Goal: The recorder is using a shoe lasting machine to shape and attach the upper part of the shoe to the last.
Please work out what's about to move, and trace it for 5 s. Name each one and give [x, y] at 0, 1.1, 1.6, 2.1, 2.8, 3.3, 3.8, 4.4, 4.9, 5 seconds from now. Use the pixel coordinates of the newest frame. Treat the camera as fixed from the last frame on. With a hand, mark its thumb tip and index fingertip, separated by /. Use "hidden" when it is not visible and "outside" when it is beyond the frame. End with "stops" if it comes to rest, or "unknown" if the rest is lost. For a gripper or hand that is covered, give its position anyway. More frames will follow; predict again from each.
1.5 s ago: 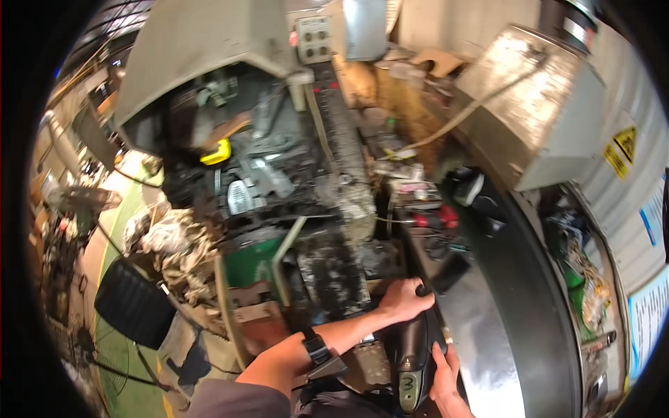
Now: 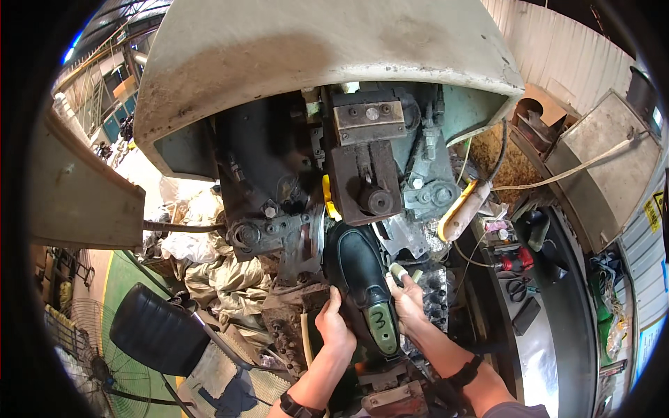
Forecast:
black shoe on green last marked 3: [363, 284] [360, 285] [379, 289] stops
black leather shoe upper: [553, 261] [553, 261] [553, 261] [553, 261] [553, 261] [553, 261] [553, 261] [543, 373] [540, 390] [543, 390]
green shoe last marked 3: [537, 230] [537, 230] [537, 230] [537, 230] [537, 230] [537, 230] [537, 230] [537, 230] [548, 270] [559, 282]
left hand: [335, 288]/[345, 288] [343, 292]/[357, 287] [284, 341]/[289, 341] [296, 367]/[299, 369] [471, 346]/[467, 346] [513, 374]/[516, 366] [546, 297]/[551, 286] [554, 276]/[558, 263] [530, 273]/[538, 255] [543, 288]/[555, 280]
right hand: [387, 275]/[391, 265] [399, 285]/[381, 289] [455, 297]/[449, 293] [486, 388]/[486, 390] [501, 396]/[513, 381] outside/[522, 409] [533, 409]/[537, 404] [556, 388]/[545, 396] [552, 403]/[543, 404] [552, 409]/[545, 409]

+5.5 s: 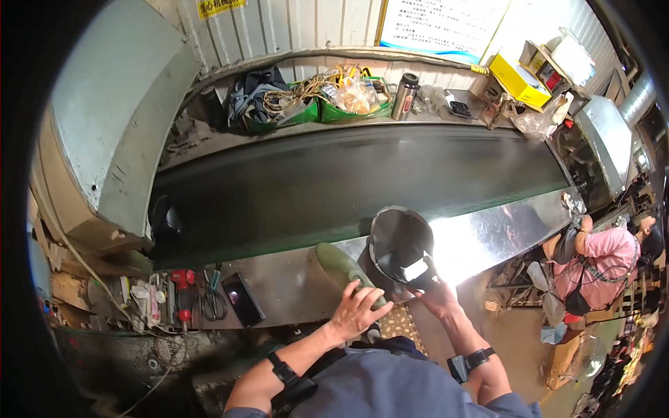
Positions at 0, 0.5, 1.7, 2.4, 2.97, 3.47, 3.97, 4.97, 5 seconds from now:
black leather shoe upper: [402, 247] [362, 286] [358, 293] [256, 417] outside outside outside outside outside
green shoe last marked 3: [345, 272] [384, 312] [390, 315] outside outside outside outside outside outside
left hand: [374, 309]/[390, 302] [337, 256]/[344, 261] [335, 267]/[324, 271] outside outside outside outside stops
right hand: [439, 265]/[421, 263] [398, 328]/[394, 319] [396, 335]/[395, 294] outside/[244, 404] outside outside outside outside outside

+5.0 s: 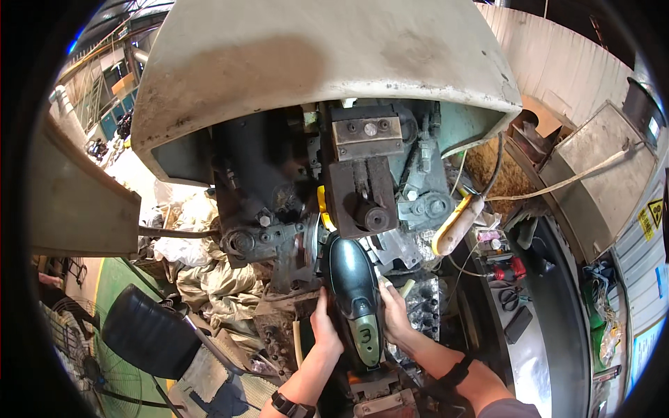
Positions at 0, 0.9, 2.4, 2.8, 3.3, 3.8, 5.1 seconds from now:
black shoe on green last marked 3: hidden hidden [353, 398] [455, 385] outside hidden hidden
black leather shoe upper: [352, 279] [353, 287] [353, 287] [353, 287] [353, 287] [353, 287] [361, 319]
left hand: [323, 290]/[339, 288] [330, 312]/[338, 316] [294, 356]/[307, 333] [439, 334]/[443, 332] [493, 396]/[488, 391] [478, 397]/[472, 394] [307, 389]/[318, 392]
right hand: [384, 283]/[375, 280] [396, 296]/[381, 301] outside/[411, 395] outside/[500, 395] outside unknown

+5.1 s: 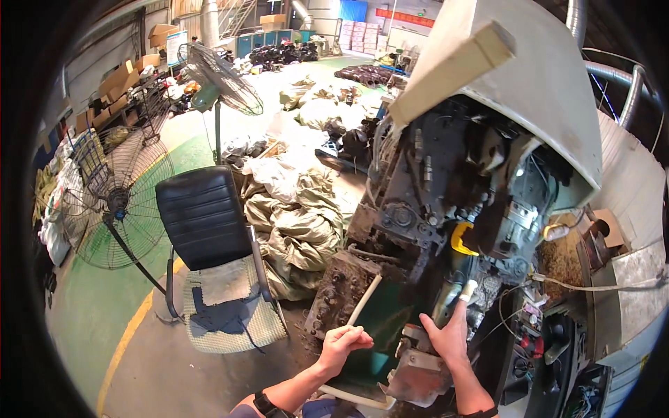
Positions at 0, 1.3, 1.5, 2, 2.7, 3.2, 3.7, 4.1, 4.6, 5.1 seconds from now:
black leather shoe upper: [453, 287] [499, 364] [529, 387] outside hidden hidden hidden hidden hidden hidden
green shoe last marked 3: [444, 311] [495, 410] [523, 417] outside hidden hidden hidden hidden hidden hidden
black leather shoe upper: [557, 377] [557, 377] [557, 377] [557, 377] [557, 377] [557, 377] outside outside outside outside
green shoe last marked 4: [559, 348] [559, 348] [559, 348] [559, 348] [559, 348] [559, 348] [559, 348] [553, 370] outside outside
left hand: [358, 330]/[364, 339] [480, 343]/[481, 333] [497, 344]/[494, 351] [495, 388]/[487, 392] [454, 404]/[450, 399] [531, 407]/[546, 394] [543, 416]/[549, 412] [534, 376]/[547, 357] outside outside
right hand: [426, 318]/[466, 296] outside/[478, 411] outside outside unknown

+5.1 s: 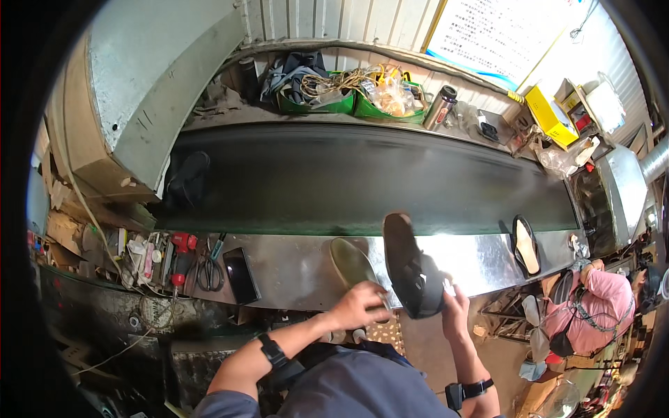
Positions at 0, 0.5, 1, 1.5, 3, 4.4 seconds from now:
black leather shoe upper: [412, 268] [354, 274] [365, 290] [358, 299] outside outside
green shoe last marked 4: [355, 270] [378, 308] [391, 321] [388, 329] outside outside
left hand: [384, 307]/[388, 296] [338, 232]/[334, 239] [357, 257]/[338, 258] [337, 268]/[325, 271] outside outside
right hand: [445, 291]/[441, 283] [378, 328]/[384, 312] [387, 336]/[403, 306] [394, 336]/[399, 293] outside outside

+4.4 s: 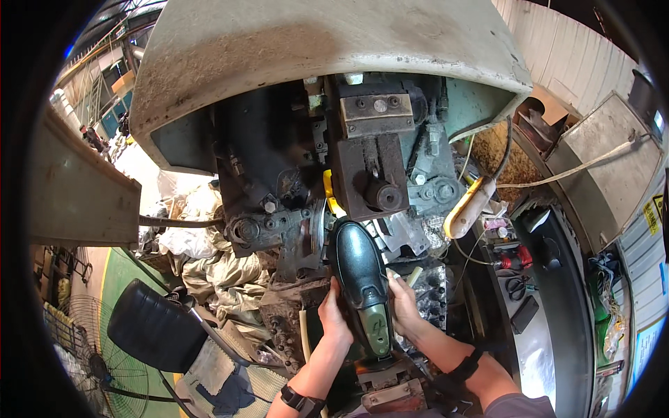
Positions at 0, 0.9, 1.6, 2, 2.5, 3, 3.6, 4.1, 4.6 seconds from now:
green shoe last marked 4: [375, 327] [375, 322] [370, 308] [368, 309] [365, 309] [365, 308] [360, 307] [367, 304] hidden
left hand: [334, 281]/[347, 279] [325, 295]/[343, 292] [394, 315]/[348, 285] [386, 313]/[346, 286] [384, 314]/[345, 286] [382, 313]/[343, 284] [379, 313]/[340, 284] [381, 311]/[347, 282] [378, 307]/[342, 276]
right hand: [390, 274]/[380, 273] [409, 296]/[400, 296] [410, 320]/[417, 311] [406, 318]/[411, 306] [406, 318]/[410, 308] [408, 313]/[410, 305] [409, 314]/[411, 306] [420, 319]/[421, 315] [508, 395]/[516, 382]

